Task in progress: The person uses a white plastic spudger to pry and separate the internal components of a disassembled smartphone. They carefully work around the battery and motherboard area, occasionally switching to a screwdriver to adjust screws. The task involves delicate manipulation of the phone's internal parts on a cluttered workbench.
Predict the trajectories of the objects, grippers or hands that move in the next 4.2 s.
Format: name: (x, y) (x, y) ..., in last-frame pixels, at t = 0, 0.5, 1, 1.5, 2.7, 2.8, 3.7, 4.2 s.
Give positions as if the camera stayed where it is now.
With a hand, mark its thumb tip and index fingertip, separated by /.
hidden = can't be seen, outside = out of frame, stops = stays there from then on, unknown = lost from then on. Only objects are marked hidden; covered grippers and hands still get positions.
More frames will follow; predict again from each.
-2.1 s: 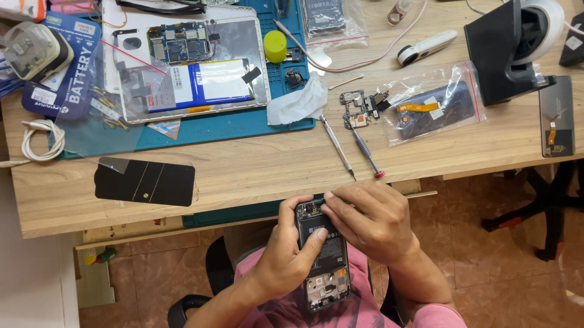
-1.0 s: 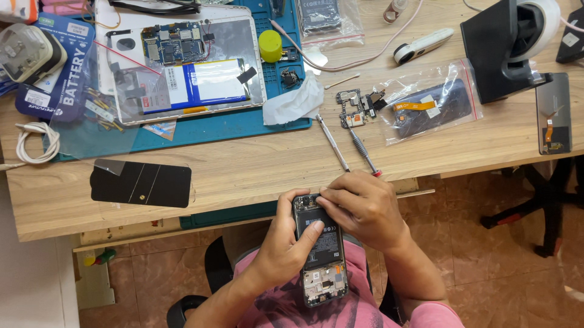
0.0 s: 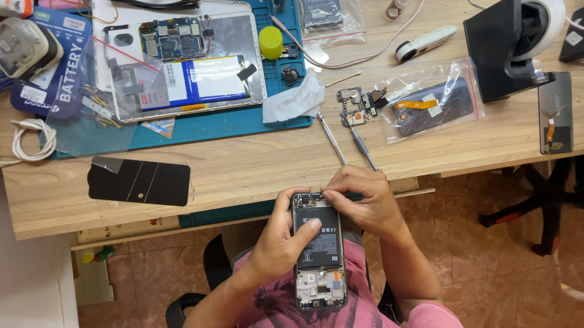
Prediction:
opened smartphone with black battery: (319, 250) (321, 249) (321, 247) (317, 236) (318, 224) (318, 224) (318, 231) (300, 219)
left hand: (317, 223)/(309, 195) (321, 225)/(312, 195) (320, 223)/(311, 193) (313, 215)/(303, 185) (315, 210)/(300, 181) (314, 210)/(300, 182) (311, 209)/(303, 179) (296, 197)/(288, 167)
right hand: (323, 192)/(325, 196) (325, 194)/(324, 197) (318, 195)/(325, 196) (411, 187)/(384, 213) (402, 165)/(373, 191) (404, 166)/(371, 190) (419, 173)/(373, 194) (413, 180)/(402, 183)

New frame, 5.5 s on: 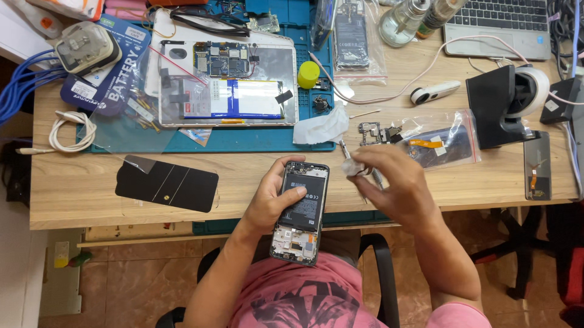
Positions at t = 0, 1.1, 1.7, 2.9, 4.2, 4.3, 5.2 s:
small clear dropper bottle: (354, 168) (333, 172) (323, 169) (322, 165) (335, 165) stops
left hand: (305, 190)/(303, 158) (314, 201)/(314, 167) stops
right hand: (351, 173)/(352, 155) (342, 180)/(334, 175) (335, 175)/(325, 172) (332, 171)/(323, 168) (343, 174)/(334, 168) stops

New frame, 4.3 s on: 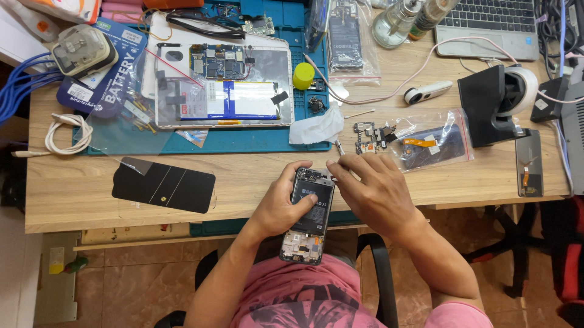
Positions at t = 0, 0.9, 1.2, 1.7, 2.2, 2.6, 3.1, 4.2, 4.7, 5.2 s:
small clear dropper bottle: (332, 165) (331, 167) (328, 169) (348, 178) (342, 177) (341, 177) (341, 177) (331, 171) (331, 170) (380, 162)
right hand: (339, 173)/(330, 167) (339, 175)/(331, 169) (339, 174)/(329, 173) (348, 179)/(344, 170) (344, 177)/(339, 170) (343, 179)/(338, 172) (343, 178)/(337, 171) (338, 180)/(330, 174) (338, 179)/(329, 173) (375, 168)/(385, 152)

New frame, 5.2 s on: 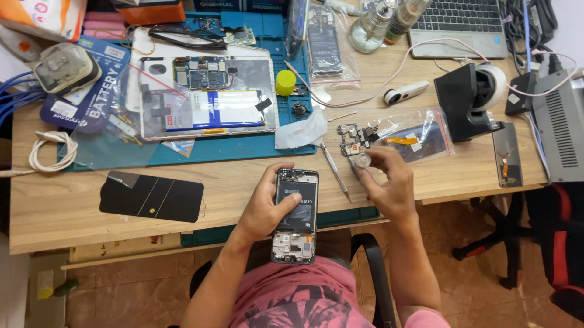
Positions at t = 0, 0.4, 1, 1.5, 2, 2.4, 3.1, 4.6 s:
opened smartphone with black battery: (296, 216) (298, 212) (295, 214) (296, 221) (295, 221) (295, 221) (292, 225) (288, 226)
small clear dropper bottle: (362, 161) (349, 169) stops
silver-white pry tool: (336, 172) (336, 172) (335, 175) (352, 218) (341, 206) (343, 204) (347, 202) (340, 206)
left hand: (298, 197)/(294, 166) (298, 196)/(290, 165) (296, 197)/(285, 166) (300, 203)/(296, 172) (300, 201)/(296, 171) (300, 201)/(297, 172) (300, 208)/(300, 177) (298, 207)/(298, 178)
right hand: (358, 167)/(366, 151) (346, 172)/(365, 151) (348, 197)/(346, 184) (323, 208)/(330, 199) (317, 200)/(321, 194) (318, 198)/(319, 194) (322, 201)/(322, 197) (314, 200)/(320, 198)

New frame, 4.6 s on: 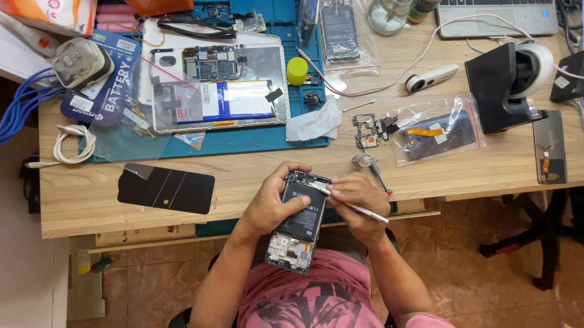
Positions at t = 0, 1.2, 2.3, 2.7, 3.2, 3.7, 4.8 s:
silver-white pry tool: (351, 204) (350, 196) (406, 166) (391, 160) stops
precision screwdriver with red cap: (378, 173) (378, 173) (378, 173) (383, 174) (421, 174) (342, 190) (339, 188)
right hand: (325, 197)/(331, 194) (336, 196)/(340, 188) (400, 180)/(411, 175) (387, 178)/(395, 170) (441, 186)/(438, 178) (354, 193)/(353, 188) (343, 190)/(340, 188)

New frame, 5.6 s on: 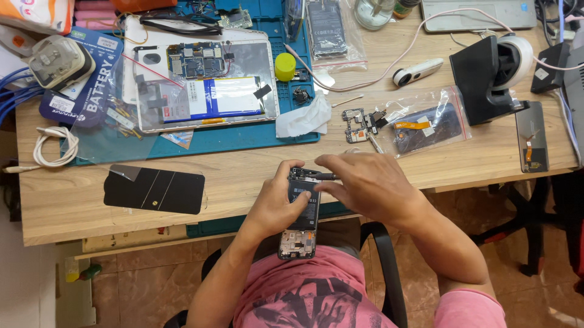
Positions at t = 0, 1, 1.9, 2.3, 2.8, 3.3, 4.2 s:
precision screwdriver with red cap: (325, 177) (326, 176) (331, 178) (347, 182) (334, 180) (379, 181) (378, 145)
right hand: (321, 180)/(318, 163) (322, 183)/(316, 153) (332, 181)/(327, 172) (351, 187)/(353, 183) (336, 181)/(337, 180) (384, 183)/(392, 180) (393, 159)/(390, 154)

